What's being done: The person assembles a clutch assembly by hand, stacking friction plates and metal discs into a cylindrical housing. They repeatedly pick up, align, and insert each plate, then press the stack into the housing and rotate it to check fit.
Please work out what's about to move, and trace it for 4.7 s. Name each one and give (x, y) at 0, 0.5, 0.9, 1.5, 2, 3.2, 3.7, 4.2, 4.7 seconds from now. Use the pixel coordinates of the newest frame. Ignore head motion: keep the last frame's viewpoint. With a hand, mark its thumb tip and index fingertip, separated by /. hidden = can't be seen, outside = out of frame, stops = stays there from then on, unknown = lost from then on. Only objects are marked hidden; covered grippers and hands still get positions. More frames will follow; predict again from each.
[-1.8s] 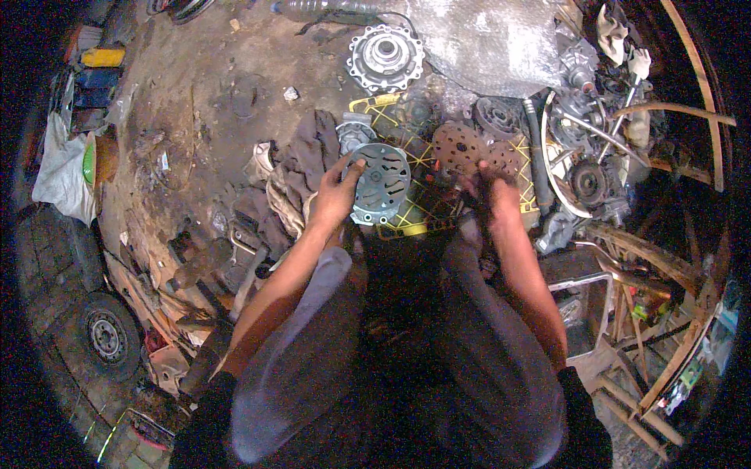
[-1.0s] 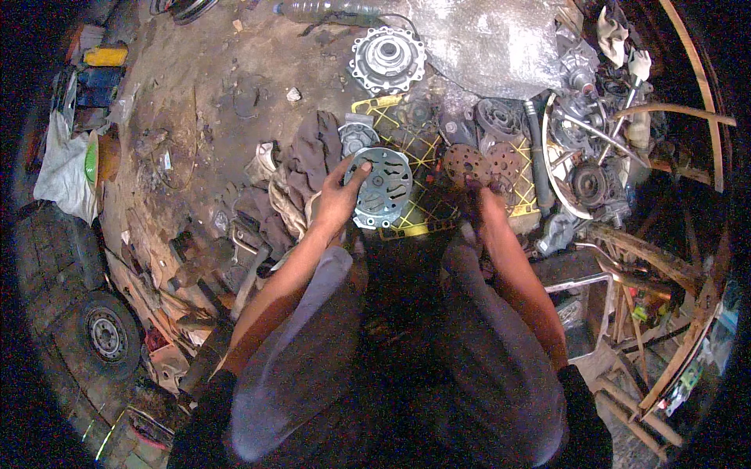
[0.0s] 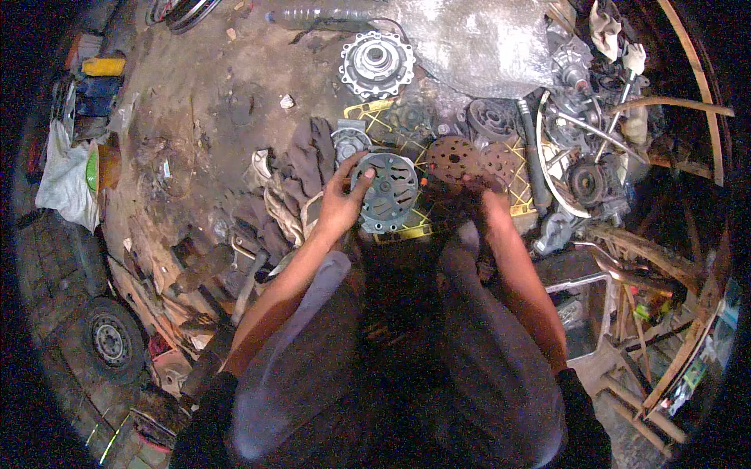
grey cylindrical metal housing: (386, 191) (384, 190) (381, 188) (383, 190) (379, 199) (372, 184) (368, 179) (374, 178) (376, 181)
brown perforated metal disc: (452, 162) (437, 161) (437, 161) hidden hidden hidden (427, 167) (434, 164) (453, 148)
dark spoked gasket plate: hidden (505, 184) (484, 204) (444, 175) (396, 180) (439, 178) hidden hidden hidden
left hand: (375, 172)/(366, 153) (373, 170)/(365, 153) (370, 168)/(359, 153) (374, 173)/(364, 152) (363, 169)/(361, 152) (352, 175)/(346, 159) (349, 171)/(344, 157) (354, 170)/(347, 155) (358, 172)/(350, 152)
right hand: (466, 180)/(464, 176) (507, 177)/(512, 168) (490, 191)/(496, 178) (469, 169)/(470, 149) (408, 201)/(413, 152) (495, 175)/(507, 160) (436, 169)/(434, 153) (435, 172)/(441, 164) (477, 149)/(479, 148)

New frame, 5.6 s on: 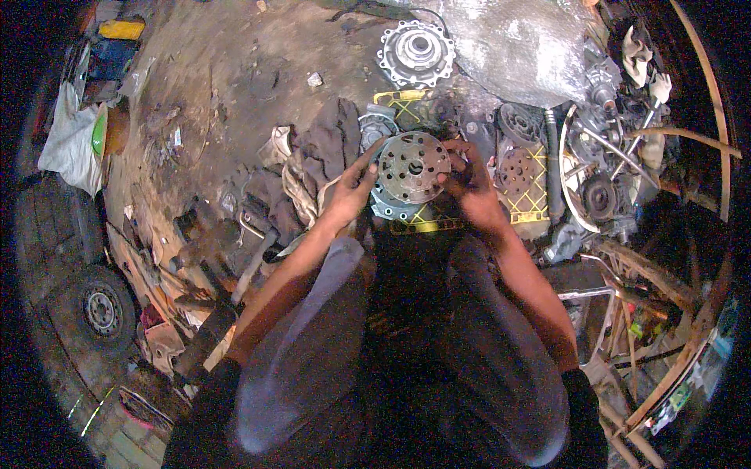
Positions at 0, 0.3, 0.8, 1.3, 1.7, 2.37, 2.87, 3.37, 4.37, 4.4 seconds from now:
grey cylindrical metal housing: (395, 202) (398, 206) (394, 186) (394, 196) (397, 203) (395, 201) (387, 198) stops
brown perforated metal disc: (414, 168) (414, 173) (437, 158) (414, 165) (407, 166) (398, 164) (399, 165) (405, 160) (393, 168) (393, 168)
right hand: (438, 180)/(447, 147) (439, 171)/(438, 146) (447, 127)/(444, 123) (407, 134)/(413, 125) (390, 139)/(393, 137) (400, 170)/(400, 123) (394, 204)/(404, 129) (404, 199)/(413, 129) (412, 200)/(387, 130) (411, 200)/(386, 130)

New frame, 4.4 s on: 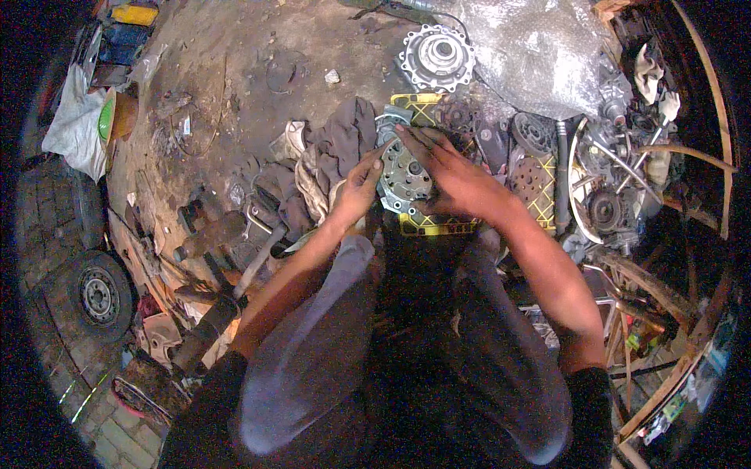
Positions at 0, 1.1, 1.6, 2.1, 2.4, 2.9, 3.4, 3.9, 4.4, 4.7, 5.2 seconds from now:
brown perforated metal disc: (410, 170) (410, 174) (413, 173) (411, 174) (404, 181) (376, 194) (378, 195) (376, 185) (374, 178) (375, 175) (380, 176)
left hand: (381, 164)/(383, 152) (387, 167)/(387, 150) (390, 168)/(391, 148) (396, 169)/(390, 145) (400, 177)/(390, 147) (372, 177)/(369, 159) (368, 177)/(367, 160) (357, 160)/(375, 163) (356, 157)/(378, 159) (357, 155)/(379, 159) (367, 161)/(372, 157)
right hand: (425, 203)/(406, 131) (427, 207)/(406, 136) (432, 209)/(413, 140) (439, 203)/(436, 152) (429, 205)/(424, 160) (399, 217)/(405, 166) (399, 215)/(402, 164) (403, 213)/(409, 169) (400, 205)/(400, 166) (398, 200)/(400, 156) (396, 184)/(404, 157)

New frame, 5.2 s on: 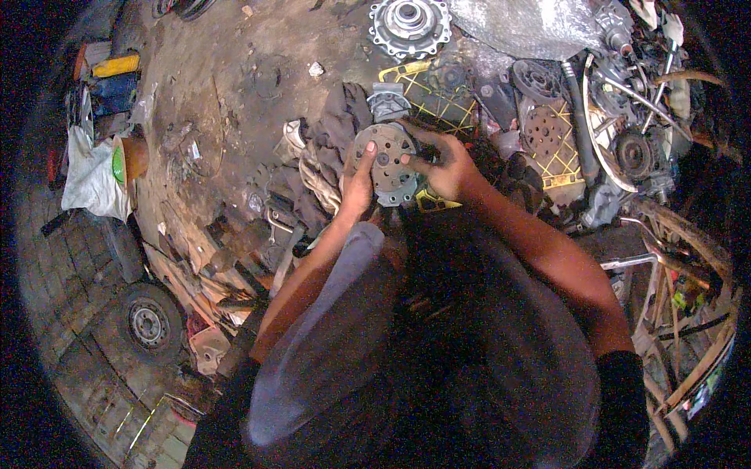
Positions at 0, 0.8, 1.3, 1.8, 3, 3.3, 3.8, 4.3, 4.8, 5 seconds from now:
grey cylindrical metal housing: (395, 188) (431, 176) (433, 179) (434, 179) (419, 170) (409, 185) (425, 169) (431, 174) stops
brown perforated metal disc: (384, 157) (434, 129) (438, 137) (438, 138) (418, 133) (404, 149) (423, 131) (435, 136) (434, 139) (432, 142)
left hand: (367, 145)/(374, 140) (423, 175)/(393, 119) (410, 160)/(400, 122) (409, 147)/(400, 122) (385, 132)/(388, 124) (367, 147)/(380, 139) (374, 157)/(389, 144) (403, 174)/(400, 165) (378, 150)/(389, 152) (386, 138)/(397, 141)
right hand: (399, 162)/(403, 133) (453, 132)/(450, 119) (464, 165)/(459, 140) (457, 154)/(460, 128) (440, 161)/(442, 122) (430, 172)/(428, 134) (429, 149)/(438, 113) (447, 153)/(450, 115) (448, 156)/(447, 122) (444, 160)/(444, 123)

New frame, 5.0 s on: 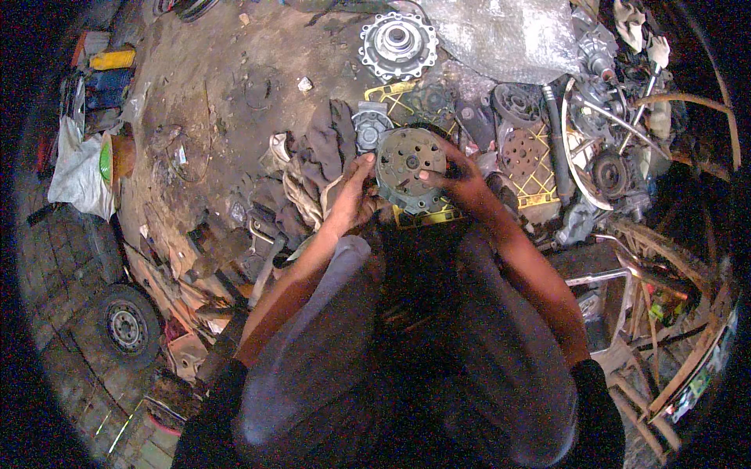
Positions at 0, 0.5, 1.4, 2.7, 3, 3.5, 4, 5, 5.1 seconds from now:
grey cylindrical metal housing: (410, 197) (412, 197) (416, 190) (431, 161) (437, 161) (433, 157) (439, 157) (449, 169) (450, 171)
brown perforated metal disc: (412, 162) (412, 160) (423, 154) (459, 154) (464, 158) (461, 150) (465, 152) (448, 153) (447, 153)
ribbed cast metal end cover: (370, 128) (370, 128) (370, 128) (370, 128) (370, 128) (374, 134) (354, 132) (540, 155) (543, 158)
left hand: (368, 156)/(379, 159) (405, 169)/(376, 147) (387, 187)/(381, 147) (363, 190)/(368, 180) (357, 169)/(355, 146) (390, 131)/(365, 98) (328, 121)/(314, 113) (465, 139)/(433, 112) (470, 144)/(439, 109)
right hand: (423, 179)/(425, 143) (421, 177)/(426, 141) (434, 170)/(436, 142) (438, 180)/(459, 128) (447, 185)/(465, 134) (455, 174)/(466, 147) (502, 150)/(498, 152) (565, 155)/(522, 145) (567, 158)/(527, 146)

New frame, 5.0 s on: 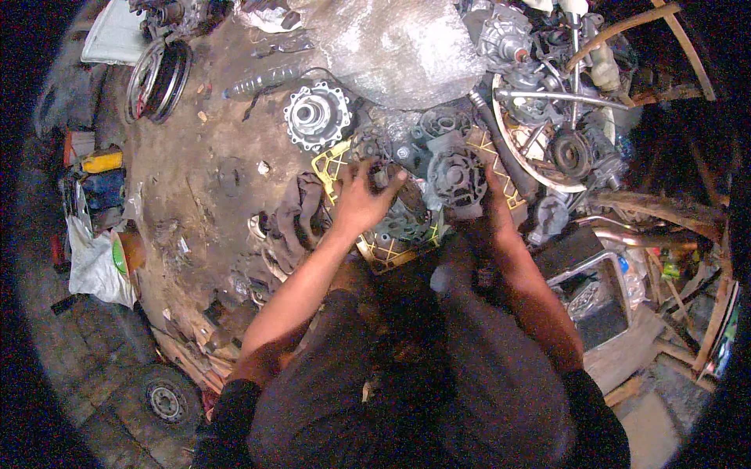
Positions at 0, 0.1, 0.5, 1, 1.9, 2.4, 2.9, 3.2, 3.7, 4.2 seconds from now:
grey cylindrical metal housing: (397, 211) (401, 211) (386, 224) (376, 227) (375, 221) stops
brown perforated metal disc: (393, 196) (391, 196) (386, 198) (383, 209) (400, 207) (394, 210) hidden hidden hidden hidden
ribbed cast metal end cover: (455, 176) (465, 175) (448, 182) (414, 191) (424, 183) (412, 183) (389, 200) (381, 205) (381, 203) (376, 198)
left hand: (400, 179)/(370, 163) (410, 181)/(377, 157) (377, 200)/(370, 178) (371, 211)/(374, 180) (386, 194)/(393, 179) (390, 192)/(395, 179) (379, 181)/(380, 175) (382, 180)/(382, 173) (371, 177)/(377, 175) (372, 179)/(374, 177)
right hand: (496, 161)/(456, 166) (503, 161)/(463, 163) (487, 168)/(448, 174) (454, 179)/(427, 192) (448, 174)/(438, 167) (443, 165)/(427, 158) (391, 190)/(405, 166) (382, 187)/(396, 174) (383, 181)/(398, 168) (378, 203)/(394, 169)

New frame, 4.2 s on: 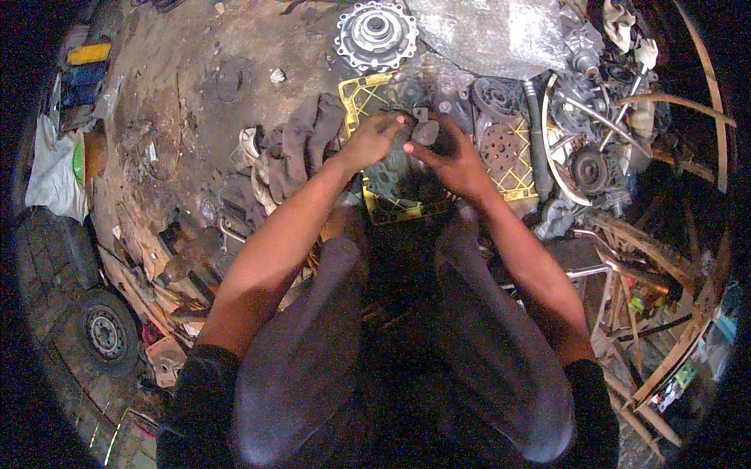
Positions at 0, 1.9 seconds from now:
grey cylindrical metal housing: (385, 168) (410, 158)
left hand: (405, 122)/(402, 121) (420, 187)/(405, 118)

